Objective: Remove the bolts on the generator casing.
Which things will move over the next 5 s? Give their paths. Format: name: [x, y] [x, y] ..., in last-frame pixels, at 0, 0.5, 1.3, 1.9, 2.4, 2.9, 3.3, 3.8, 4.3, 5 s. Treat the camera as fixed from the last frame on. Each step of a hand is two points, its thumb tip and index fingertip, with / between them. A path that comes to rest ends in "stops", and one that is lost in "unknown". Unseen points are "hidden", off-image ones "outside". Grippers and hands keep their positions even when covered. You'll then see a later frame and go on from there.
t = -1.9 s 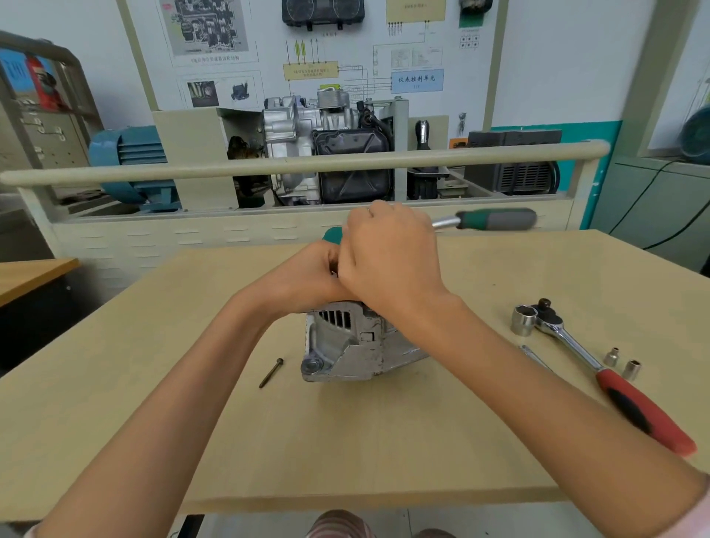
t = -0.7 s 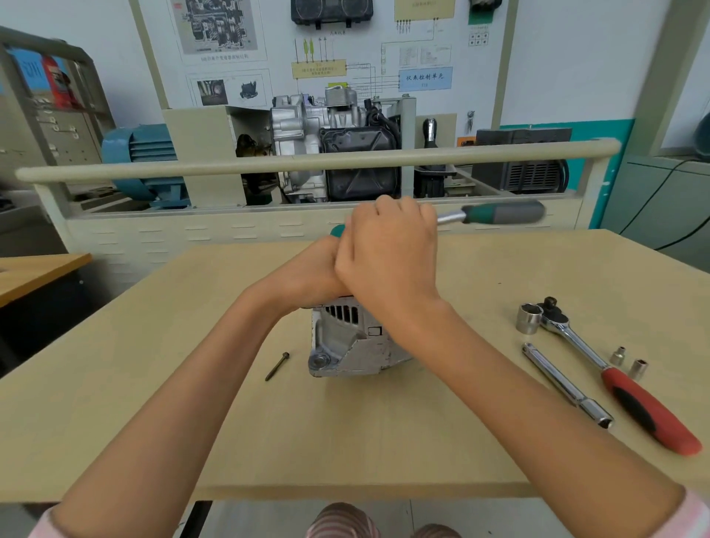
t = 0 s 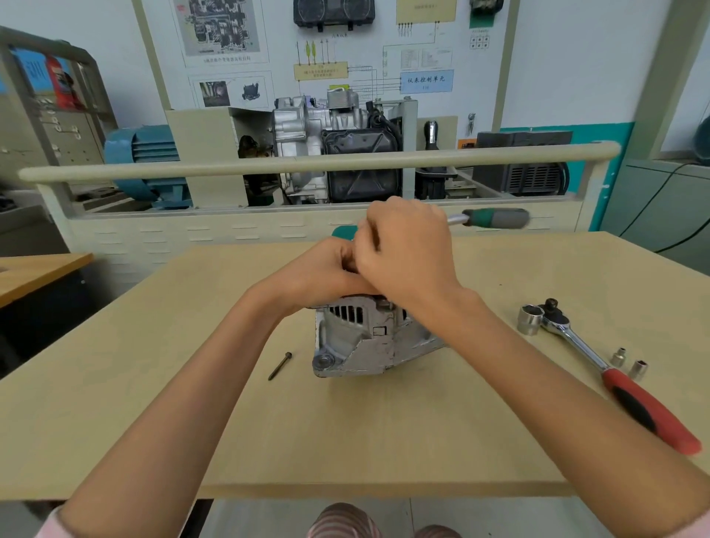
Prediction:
ratchet wrench with green and grey handle: [455, 220] [470, 226] [405, 211] [407, 210] [408, 215] [448, 213] [443, 213] [406, 210] [402, 207] [396, 206]
left hand: [386, 290]/[388, 290] [380, 290]/[378, 298] [389, 287]/[401, 277] [387, 290]/[395, 285] [386, 289]/[395, 281] [369, 282]/[381, 276] [372, 284]/[382, 279] [384, 286]/[390, 283] stops
right hand: [362, 217]/[372, 237] [365, 223]/[373, 228] [354, 217]/[378, 247] [347, 220]/[374, 241] [355, 217]/[371, 242] [335, 217]/[350, 230] [345, 225]/[363, 241] [356, 206]/[374, 245] [342, 210]/[372, 249] [345, 209]/[369, 248]

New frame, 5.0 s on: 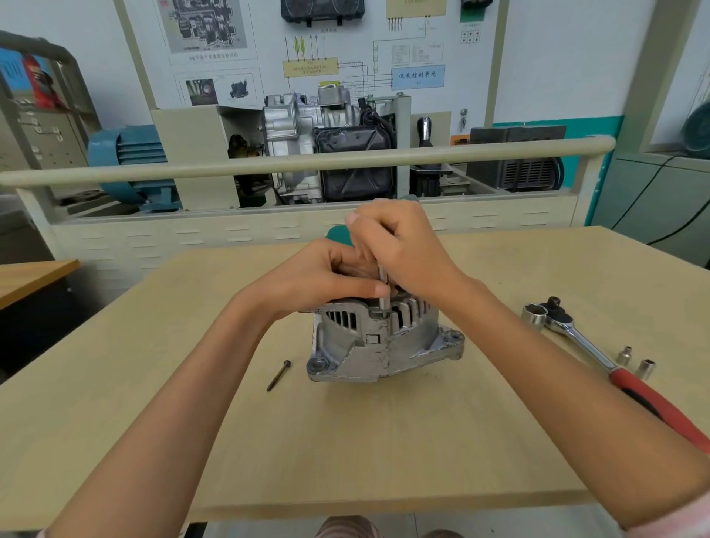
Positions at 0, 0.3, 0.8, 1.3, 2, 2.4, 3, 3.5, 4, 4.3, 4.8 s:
silver generator (alternator): [375, 332] [362, 336] [361, 335] [372, 334] [363, 337] [375, 332] [378, 331] [375, 336] [380, 334] [363, 337] [374, 333]
ratchet wrench with green and grey handle: [399, 209] [459, 222] [475, 243] [432, 214] [480, 237] [412, 215] [403, 210] [458, 221] [409, 212] [481, 240] [448, 217]
left hand: [385, 290]/[390, 286] [363, 286]/[375, 288] [371, 288]/[377, 288] [378, 290]/[382, 291] [377, 288]/[383, 274] [383, 292]/[389, 291] [385, 297]/[395, 289] [386, 302]/[383, 305] [387, 293]/[396, 294] [370, 294]/[362, 300] [382, 298]/[387, 294]
right hand: [345, 213]/[371, 254] [340, 232]/[364, 253] [357, 226]/[379, 240] [348, 224]/[368, 252] [356, 228]/[377, 242] [355, 212]/[372, 248] [346, 216]/[373, 255] [363, 229]/[356, 211] [350, 231]/[352, 250] [364, 227]/[375, 225] [359, 223]/[366, 241]

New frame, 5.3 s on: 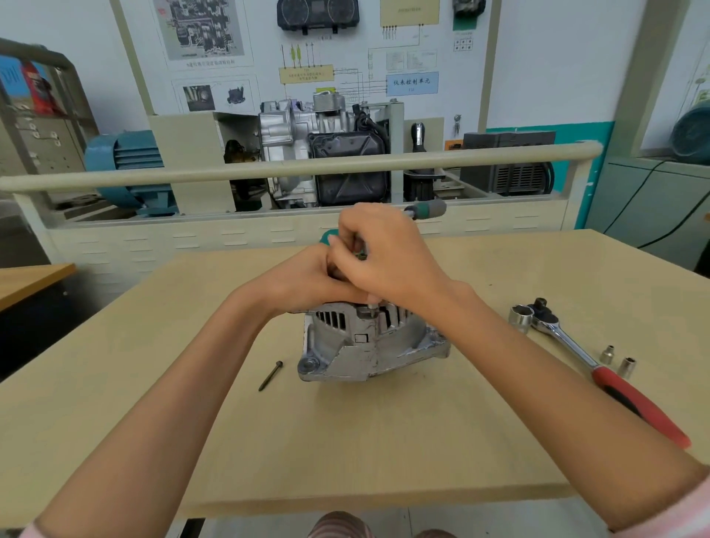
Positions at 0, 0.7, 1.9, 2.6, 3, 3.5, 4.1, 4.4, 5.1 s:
ratchet wrench with green and grey handle: [406, 215] [443, 229] [456, 235] [452, 230] [432, 218] [469, 237] [424, 215] [423, 206] [452, 201]
left hand: [370, 300]/[377, 291] [370, 295]/[374, 291] [361, 296]/[351, 299] [358, 292]/[346, 296] [372, 294]/[368, 295] [390, 312]/[387, 295] [392, 299]/[378, 304] [388, 306]/[382, 298] [388, 307]/[390, 299]
right hand: [329, 237]/[347, 249] [351, 219]/[354, 227] [350, 229]/[358, 223] [352, 224]/[356, 218] [346, 225]/[352, 235] [386, 225]/[380, 208] [360, 233]/[356, 233] [351, 245]/[345, 237] [369, 207]/[356, 195]

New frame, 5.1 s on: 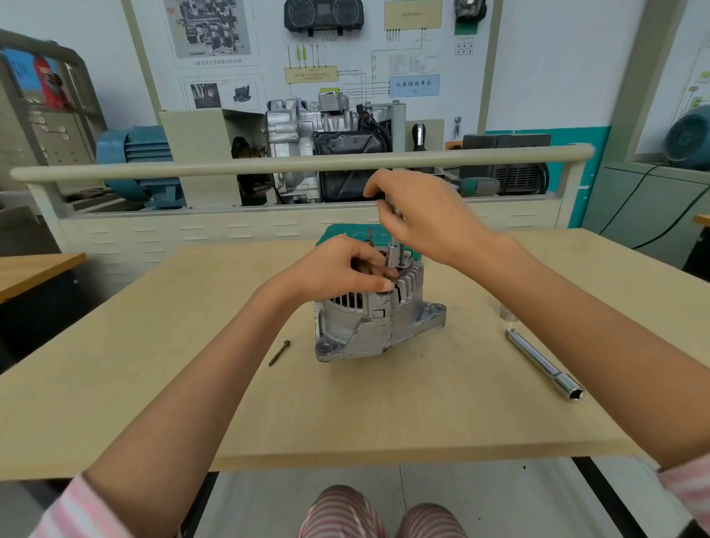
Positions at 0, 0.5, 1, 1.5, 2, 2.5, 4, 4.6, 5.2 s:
ratchet wrench with green and grey handle: [449, 191] [438, 244] [427, 277] [424, 285] [423, 284] [426, 282] [477, 229] [452, 222] [417, 206]
left hand: [390, 286]/[392, 279] [391, 280]/[390, 277] [392, 267]/[392, 264] [266, 281]/[274, 282] [282, 333]/[284, 337] [289, 336]/[282, 331] [368, 281]/[365, 266] [379, 270]/[395, 254] [386, 273]/[391, 277]
right hand: [375, 194]/[364, 184] [413, 234]/[410, 227] [403, 249]/[397, 244] [405, 246]/[398, 246] [406, 244]/[394, 244] [405, 243]/[392, 254] [406, 201]/[406, 203] [356, 217]/[381, 222] [338, 225]/[358, 230]

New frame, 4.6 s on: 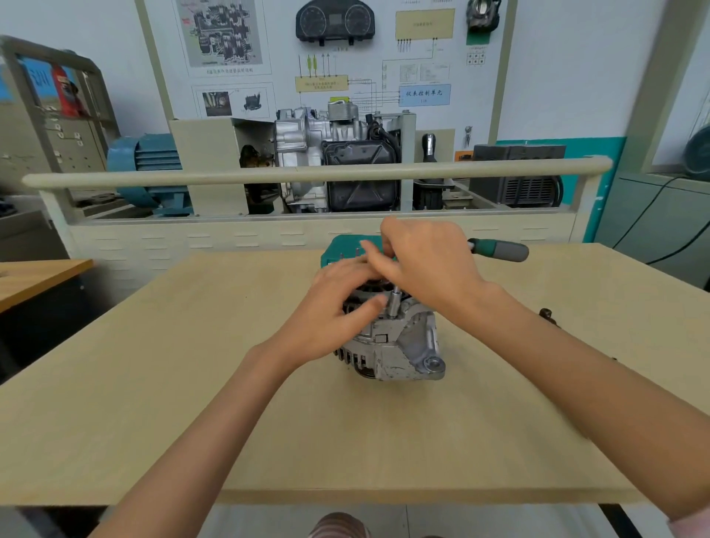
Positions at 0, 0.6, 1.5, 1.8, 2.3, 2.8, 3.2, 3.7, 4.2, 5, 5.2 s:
ratchet wrench with green and grey handle: [464, 244] [427, 227] [463, 254] [461, 246] [426, 234] [396, 230] [442, 239] [434, 231] [375, 234] [374, 231] [457, 242]
left hand: [385, 294]/[402, 276] [392, 296]/[397, 301] [380, 308]/[386, 313] [390, 304]/[401, 289] [379, 304]/[389, 283] [382, 303]/[389, 297] [382, 301]/[398, 288] [374, 300]/[388, 296] [391, 300]/[391, 300] [387, 301]/[390, 295] [373, 295]/[390, 276]
right hand: [361, 236]/[387, 242] [342, 245]/[363, 250] [364, 243]/[371, 249] [356, 247]/[377, 257] [343, 246]/[360, 267] [350, 244]/[370, 268] [346, 241]/[364, 267] [359, 259]/[369, 260] [375, 227]/[382, 261] [366, 229]/[371, 264] [360, 260]/[375, 260]

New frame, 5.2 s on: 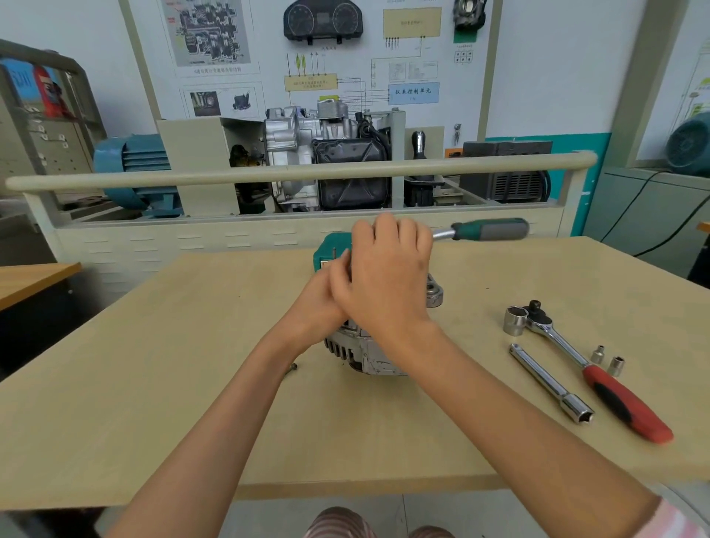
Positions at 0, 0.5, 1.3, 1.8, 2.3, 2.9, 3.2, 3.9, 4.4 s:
silver generator (alternator): [368, 331] [378, 325] [371, 332] [381, 329] [382, 323] [382, 321] [379, 328] stops
ratchet wrench with green and grey handle: [446, 234] [373, 215] [448, 234] [412, 224] [386, 217] [391, 216] [452, 230] [449, 231] [415, 216]
left hand: [366, 289]/[381, 269] [378, 298]/[385, 296] [372, 293]/[390, 278] [383, 289]/[395, 270] [387, 290]/[391, 294] [386, 293]/[397, 290] [372, 284]/[387, 292] [367, 285]/[382, 283] [370, 295]/[380, 290]
right hand: [351, 254]/[366, 254] [360, 221]/[360, 259] [358, 246]/[367, 254] [352, 228]/[362, 253] [364, 222]/[370, 266] [375, 219]/[369, 259] [353, 230]/[372, 255] [352, 246]/[370, 255] [352, 238]/[359, 261]

